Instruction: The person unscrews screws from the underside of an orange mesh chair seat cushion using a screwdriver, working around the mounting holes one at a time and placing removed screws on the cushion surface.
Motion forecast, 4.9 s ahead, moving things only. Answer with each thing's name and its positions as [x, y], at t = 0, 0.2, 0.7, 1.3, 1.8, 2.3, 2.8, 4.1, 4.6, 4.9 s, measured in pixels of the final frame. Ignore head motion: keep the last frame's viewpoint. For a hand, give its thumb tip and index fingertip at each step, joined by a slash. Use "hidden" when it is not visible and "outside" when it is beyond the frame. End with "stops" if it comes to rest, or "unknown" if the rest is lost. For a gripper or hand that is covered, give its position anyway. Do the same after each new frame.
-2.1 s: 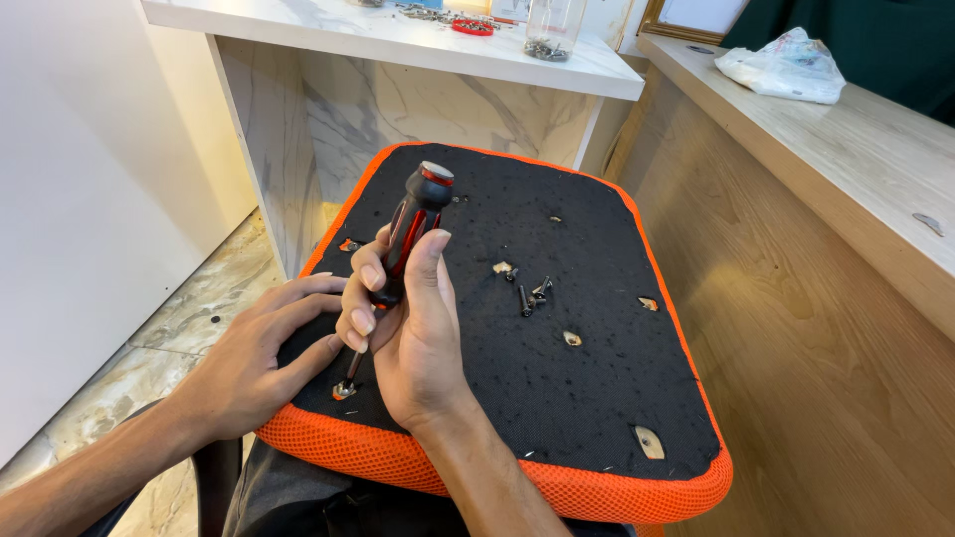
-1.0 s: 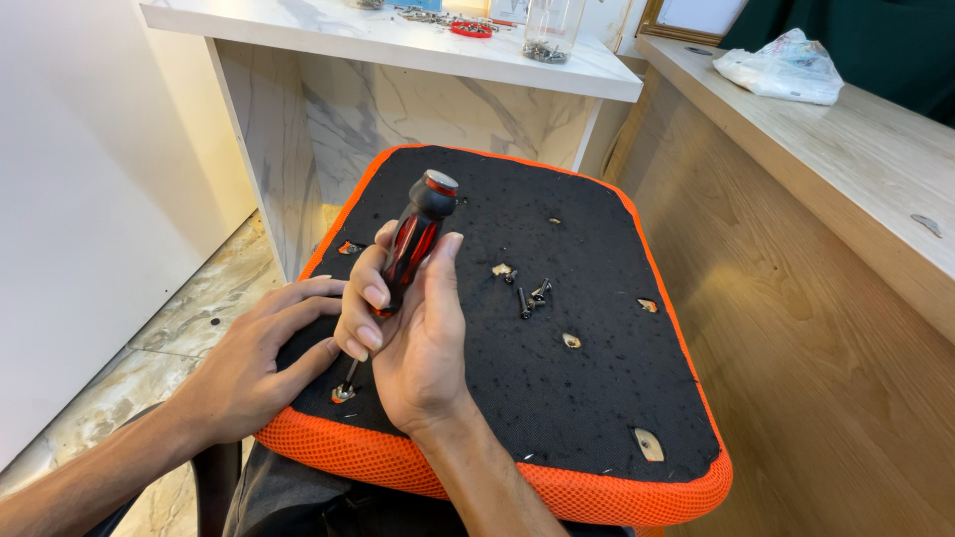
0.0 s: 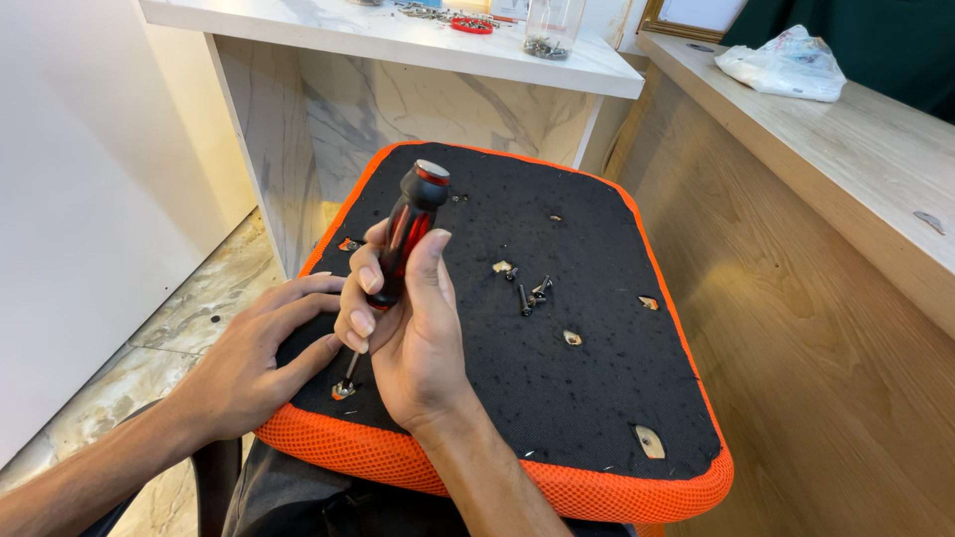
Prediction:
red and black screwdriver: [398, 252] [412, 258] [410, 254] [422, 259] [402, 258] [233, 257] [167, 310] hidden [242, 281] [244, 258]
left hand: [338, 342]/[349, 313] [336, 344]/[350, 310] [338, 344]/[351, 309] [336, 342]/[349, 310] [336, 342]/[345, 310] [333, 355]/[336, 328] [341, 347]/[362, 291] [336, 355]/[332, 339] [334, 351]/[330, 339] [334, 332]/[344, 307]
right hand: [451, 237]/[378, 242] [465, 228]/[383, 240] [466, 240]/[390, 238] [484, 219]/[397, 236] [462, 221]/[369, 237] [248, 190]/[225, 291] [27, 283]/[149, 369] [238, 189]/[244, 264] [197, 226]/[235, 297] [146, 267]/[160, 282]

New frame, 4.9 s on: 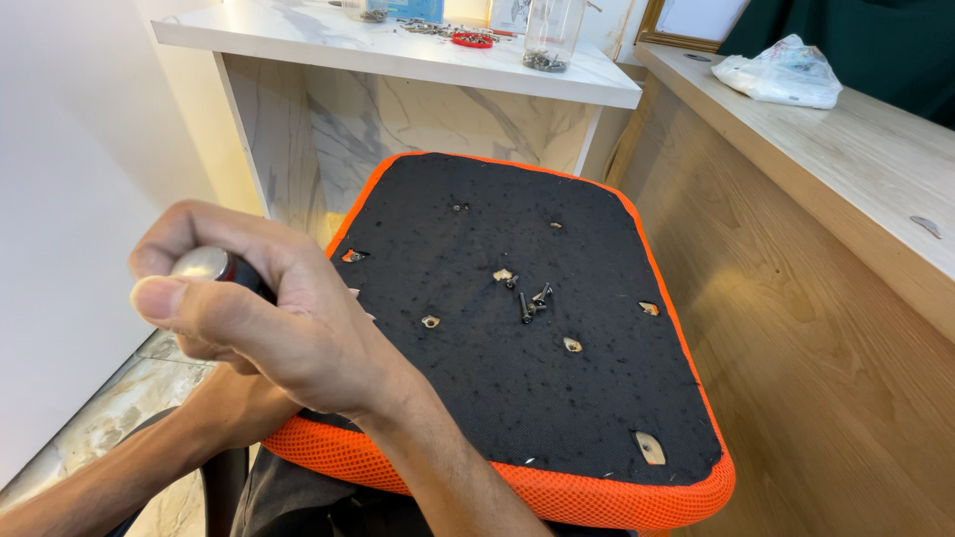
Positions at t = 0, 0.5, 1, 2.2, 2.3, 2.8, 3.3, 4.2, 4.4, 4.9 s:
red and black screwdriver: [246, 280] [312, 277] [210, 282] [322, 265] [316, 265] [331, 264] [301, 263] [265, 258] [280, 242] [311, 236]
left hand: [335, 347]/[345, 322] [341, 368]/[346, 333] [352, 360]/[356, 300] [333, 368]/[328, 352] [331, 371]/[331, 351] [332, 419]/[342, 395] [343, 408]/[351, 355] [343, 420]/[340, 416] stops
right hand: [151, 291]/[164, 306] [246, 202]/[240, 220] [139, 246]/[151, 320] [347, 270]/[284, 284] [337, 271]/[278, 284] [371, 257]/[295, 277] [193, 185]/[230, 303] [241, 191]/[263, 278] [268, 189]/[286, 275] [304, 169]/[309, 260]

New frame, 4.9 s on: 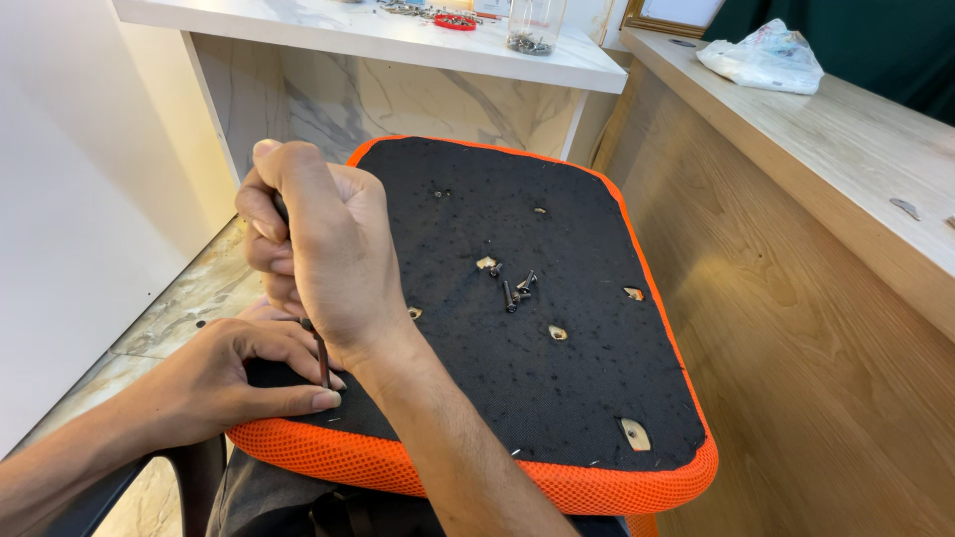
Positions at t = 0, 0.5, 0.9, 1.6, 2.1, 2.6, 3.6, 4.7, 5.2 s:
red and black screwdriver: [284, 213] [275, 231] [235, 233] [207, 298] [322, 230] [269, 235] [287, 214] hidden [278, 271]
left hand: [326, 406]/[325, 404] [328, 393]/[329, 342] [330, 388]/[333, 330] [323, 408]/[331, 367] [281, 382]/[313, 381] [284, 385]/[327, 373] [313, 391]/[331, 363] [318, 376]/[340, 392] [321, 380]/[337, 394]
right hand: [275, 143]/[282, 238] [201, 165]/[239, 296] [144, 194]/[223, 305] [115, 223]/[233, 324] [278, 145]/[251, 249] [272, 158]/[265, 257] [220, 159]/[193, 232] [251, 193]/[247, 270] [258, 200]/[260, 293]

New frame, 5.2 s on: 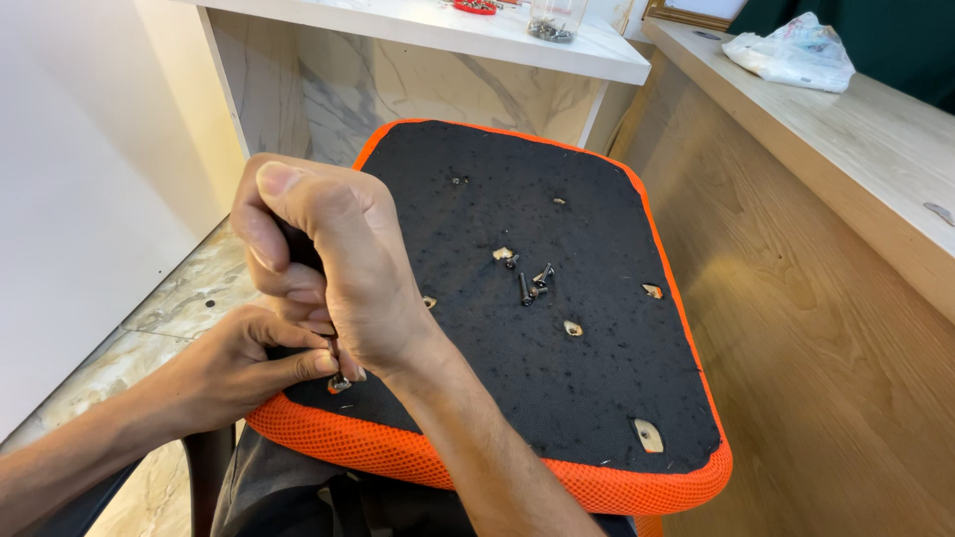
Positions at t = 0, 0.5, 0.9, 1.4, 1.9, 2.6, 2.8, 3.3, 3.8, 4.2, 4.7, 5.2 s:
red and black screwdriver: [303, 251] [293, 245] [292, 216] [261, 207] [277, 218] [301, 248] [314, 182] [257, 204] [263, 231] [254, 259] [287, 247] [319, 237]
left hand: [336, 364]/[350, 379] [329, 363]/[348, 361] [327, 349]/[344, 319] [318, 331]/[313, 317] [324, 336]/[325, 322] [334, 341]/[341, 319] [334, 325]/[351, 284] [340, 337]/[360, 292] [329, 352]/[335, 333] [316, 362]/[320, 337] [333, 342]/[337, 344] [329, 345]/[338, 352]
right hand: [285, 177]/[285, 273] [309, 158]/[240, 213] [211, 121]/[268, 289] [285, 140]/[283, 262] [300, 148]/[283, 254] [255, 107]/[243, 210] [266, 136]/[249, 192] [278, 154]/[243, 238] [271, 166]/[245, 258] [234, 175]/[252, 282] [288, 146]/[245, 164] [283, 255]/[261, 170]

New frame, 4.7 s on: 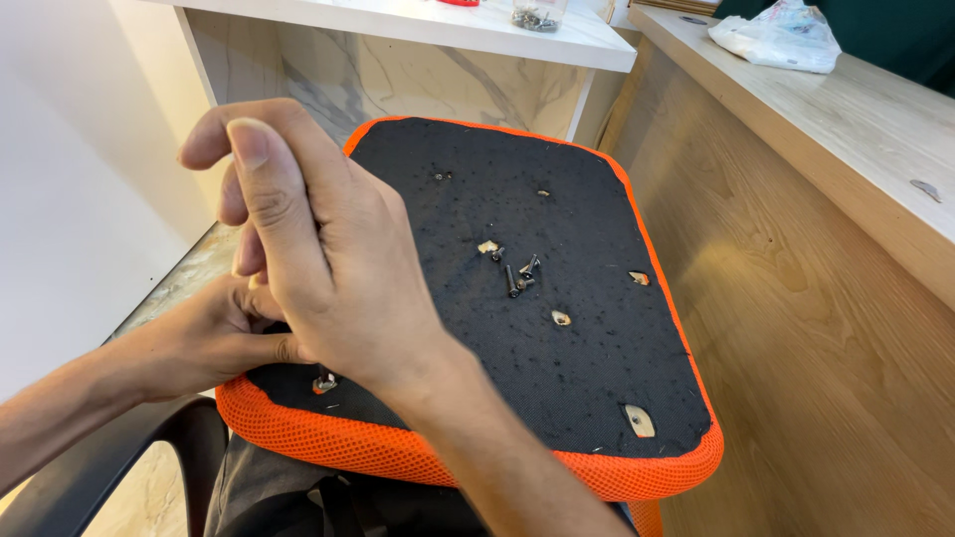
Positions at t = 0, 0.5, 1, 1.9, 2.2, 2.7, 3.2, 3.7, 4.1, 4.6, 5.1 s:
red and black screwdriver: [259, 259] [292, 247] [305, 237] [263, 237] [278, 231] [301, 222] [215, 286] [227, 203] [287, 210] [278, 224] [250, 256]
left hand: [320, 350]/[324, 352] [316, 354]/[326, 360] [313, 357]/[327, 358] [304, 353]/[299, 332] [319, 346]/[321, 321] [311, 348]/[313, 317] [310, 350]/[323, 348] [304, 343]/[306, 340] [316, 348]/[324, 306] [306, 346]/[309, 326] [316, 371]/[323, 355]
right hand: [252, 154]/[209, 174] [256, 267]/[226, 180] [258, 242]/[290, 170] [179, 168]/[228, 306] [238, 167]/[223, 235] [232, 155]/[250, 281] [147, 201]/[240, 306] [244, 131]/[205, 228] [225, 143]/[260, 275] [216, 160]/[250, 289] [215, 185]/[265, 286]

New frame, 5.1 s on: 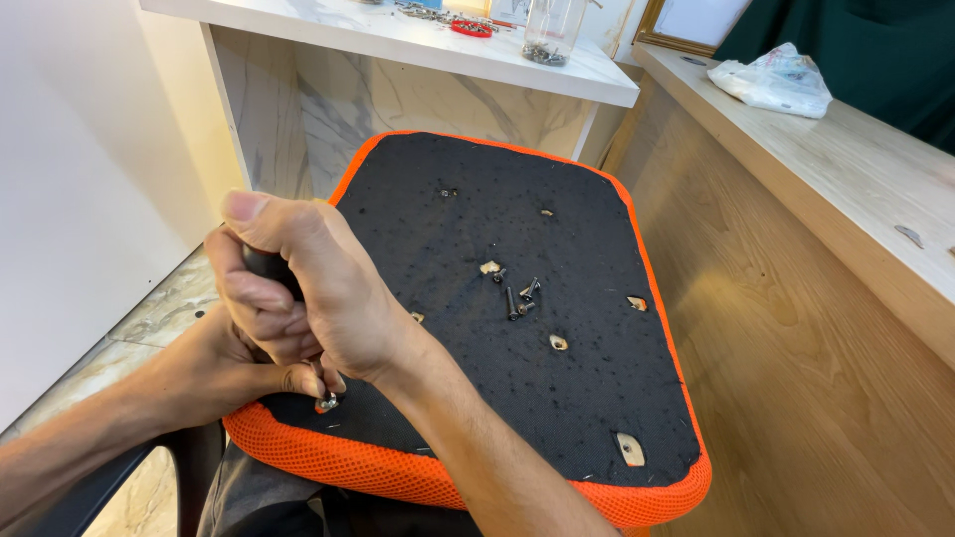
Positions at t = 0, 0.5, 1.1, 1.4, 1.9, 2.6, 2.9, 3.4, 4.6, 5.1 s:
red and black screwdriver: [273, 270] [335, 244] [328, 229] [330, 260] [333, 266] [342, 256] [351, 261] [353, 259] [342, 276] [361, 258]
left hand: [321, 383]/[328, 367] [314, 372]/[298, 384] [328, 379]/[325, 375] [334, 388]/[338, 375] [320, 387]/[328, 379] [341, 355]/[327, 311] [342, 352]/[334, 320] [348, 348]/[344, 317] [346, 348]/[338, 320] [344, 348]/[336, 320]
right hand: [246, 202]/[284, 299] [278, 194]/[271, 264] [338, 236]/[302, 225] [374, 238]/[283, 263] [379, 246]/[294, 272] [372, 261]/[325, 272] [399, 243]/[315, 262] [383, 270]/[331, 272] [391, 258]/[309, 293] [388, 271]/[335, 281]

